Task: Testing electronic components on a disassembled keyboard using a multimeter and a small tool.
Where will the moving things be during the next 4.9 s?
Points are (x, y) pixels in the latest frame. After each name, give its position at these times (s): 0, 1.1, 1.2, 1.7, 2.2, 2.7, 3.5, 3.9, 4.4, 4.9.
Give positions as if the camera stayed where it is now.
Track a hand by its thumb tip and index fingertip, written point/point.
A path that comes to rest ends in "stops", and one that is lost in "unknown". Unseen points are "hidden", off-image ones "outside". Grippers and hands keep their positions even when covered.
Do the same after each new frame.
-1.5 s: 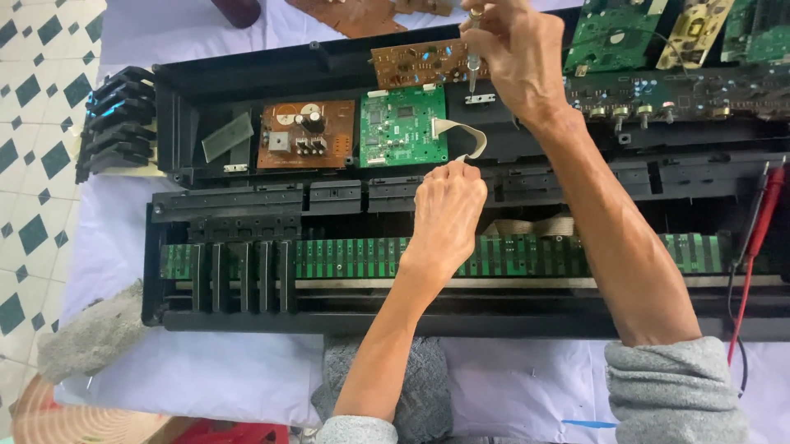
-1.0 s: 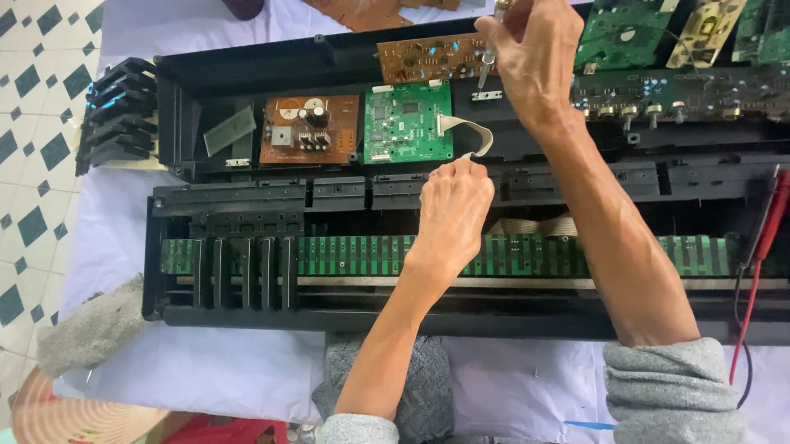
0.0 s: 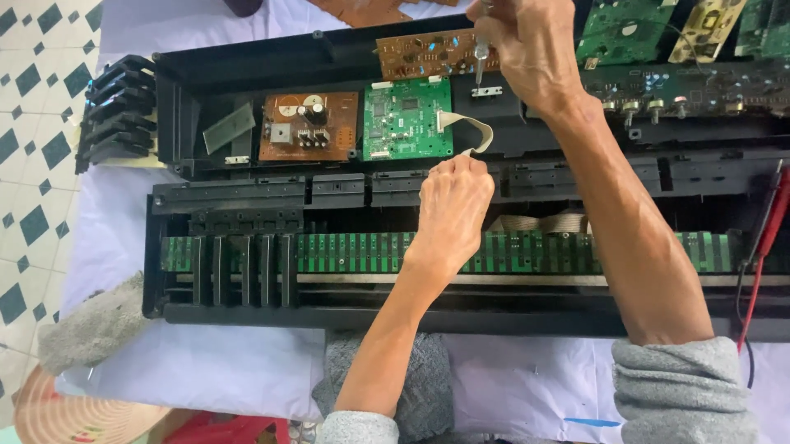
right hand: (480, 20)/(478, 7) (468, 20)/(488, 18) (471, 18)/(492, 18) (482, 19)/(468, 7) (476, 21)/(498, 25) (486, 13)/outside (490, 17)/outside (478, 21)/outside (489, 21)/outside (477, 20)/outside

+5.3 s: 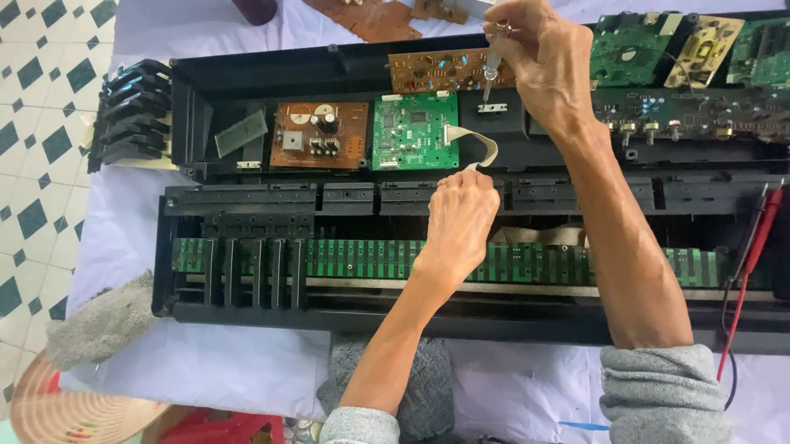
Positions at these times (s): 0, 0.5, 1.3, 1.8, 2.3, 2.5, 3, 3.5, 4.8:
left hand: (454, 218)/(473, 199) (455, 217)/(472, 195) (452, 220)/(473, 199) (455, 217)/(473, 196) (463, 218)/(483, 177) (460, 222)/(477, 188) (460, 220)/(479, 172) stops
right hand: (493, 35)/(490, 16) (497, 37)/(497, 17) (492, 32)/(493, 21) (498, 41)/(492, 21) (501, 40)/(493, 22) (497, 55)/(496, 46) (494, 52)/(492, 31) (491, 50)/(491, 29) (487, 59)/(489, 48)

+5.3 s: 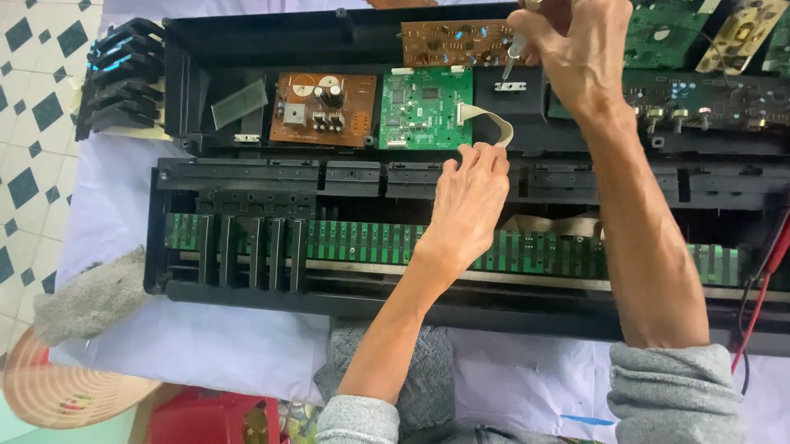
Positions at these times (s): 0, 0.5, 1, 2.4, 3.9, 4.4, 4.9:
clear-handled tester screwdriver: (517, 43) (518, 44) (516, 47) (512, 49) hidden (594, 389) (573, 379)
right hand: (512, 5)/(522, 4) (529, 7)/(521, 13) (517, 16)/(523, 6) (520, 23)/(515, 20) unknown

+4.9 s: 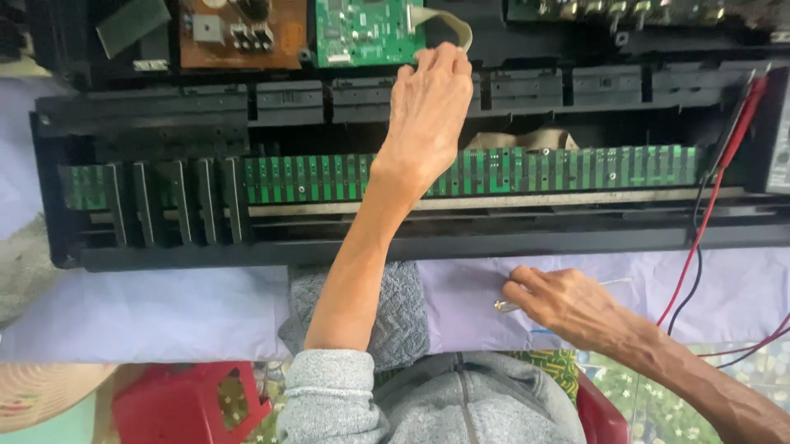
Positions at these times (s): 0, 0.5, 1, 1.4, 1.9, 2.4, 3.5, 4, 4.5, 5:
clear-handled tester screwdriver: (543, 297) (587, 120) outside outside outside outside outside outside outside outside
left hand: (420, 119)/(454, 71) (426, 118)/(458, 68) (429, 127)/(456, 68) stops
right hand: (543, 282)/(516, 289) (542, 140)/(542, 125) outside outside outside outside outside outside outside outside

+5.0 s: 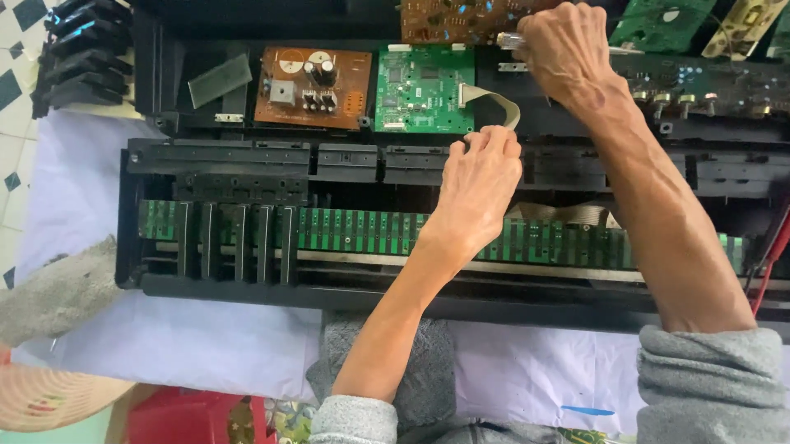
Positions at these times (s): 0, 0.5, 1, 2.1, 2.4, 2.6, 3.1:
right hand: (518, 49)/(544, 48) (533, 40)/(544, 43) (525, 38)/(526, 45) (534, 61)/(534, 58) (531, 63)/(532, 58) (532, 60)/(532, 54) (528, 60)/(535, 62)

